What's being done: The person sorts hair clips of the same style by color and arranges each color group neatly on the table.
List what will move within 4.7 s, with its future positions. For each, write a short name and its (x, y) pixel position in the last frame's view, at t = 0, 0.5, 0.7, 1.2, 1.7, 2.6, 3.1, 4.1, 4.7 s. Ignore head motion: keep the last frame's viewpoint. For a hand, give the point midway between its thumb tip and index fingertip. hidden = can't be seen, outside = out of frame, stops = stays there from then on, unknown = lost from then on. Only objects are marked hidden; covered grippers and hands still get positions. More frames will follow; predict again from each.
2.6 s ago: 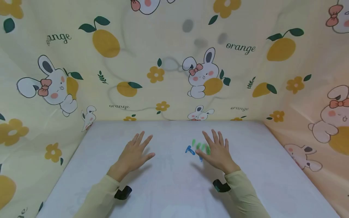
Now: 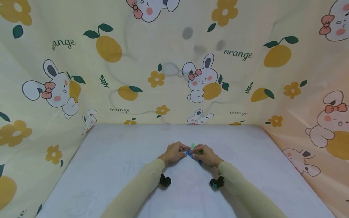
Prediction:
blue hair clip: (188, 152) (188, 152) (188, 152) (188, 152) (188, 151) (181, 150) (167, 152) (156, 153) (154, 153)
left hand: (192, 152) (192, 153) (192, 152) (192, 151) (191, 151) (184, 151) (170, 154) (160, 154) (159, 154)

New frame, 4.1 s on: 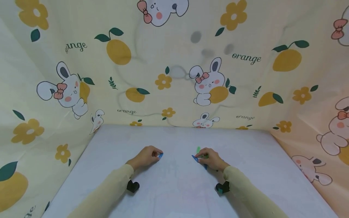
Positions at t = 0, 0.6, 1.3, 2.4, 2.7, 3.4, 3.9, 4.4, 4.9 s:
blue hair clip: (195, 158) (195, 158) (196, 159) (195, 158) (196, 158) (185, 155) (172, 156) (164, 155) (163, 156)
right hand: (200, 159) (200, 159) (201, 157) (198, 157) (197, 156) (188, 153) (176, 154) (168, 153) (167, 155)

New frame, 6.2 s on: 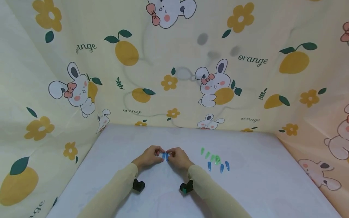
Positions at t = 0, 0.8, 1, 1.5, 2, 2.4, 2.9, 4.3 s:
blue hair clip: (209, 166) (209, 166) (209, 166) (209, 166) (209, 165) (209, 165) (208, 164) (185, 157)
right hand: (171, 155) (184, 157) (191, 159) (207, 159) (210, 165) (211, 165) (211, 165) (187, 157)

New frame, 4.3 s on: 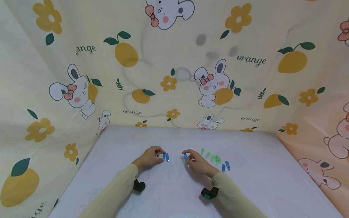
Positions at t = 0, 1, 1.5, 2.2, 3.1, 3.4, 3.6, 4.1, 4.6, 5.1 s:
blue hair clip: (185, 157) (173, 153) (170, 156) stops
right hand: (188, 158) (175, 153) (173, 156) (173, 156) (173, 157) (173, 156) (173, 155) (175, 153) (182, 153) (191, 157)

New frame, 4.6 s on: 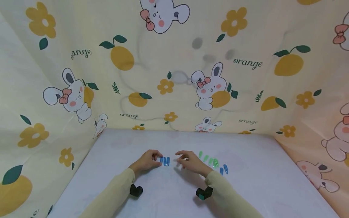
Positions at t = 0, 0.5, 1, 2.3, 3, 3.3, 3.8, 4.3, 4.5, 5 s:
blue hair clip: (221, 171) (221, 171) hidden (222, 171) (220, 170) (215, 168) (204, 165) (193, 160) (187, 159) (177, 159)
right hand: (179, 157) (189, 160) (204, 163) (224, 171) (224, 170) (218, 167) (206, 164) (195, 159) (190, 158) (179, 159)

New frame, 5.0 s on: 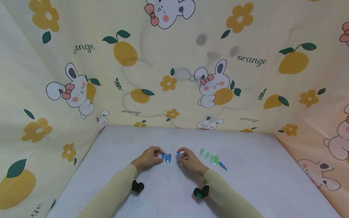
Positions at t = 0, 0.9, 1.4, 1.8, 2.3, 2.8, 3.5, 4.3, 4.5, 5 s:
right hand: (181, 155) (176, 156) (175, 156) (176, 156) (184, 155) (203, 158) (223, 160) (225, 164) (226, 163) (226, 161)

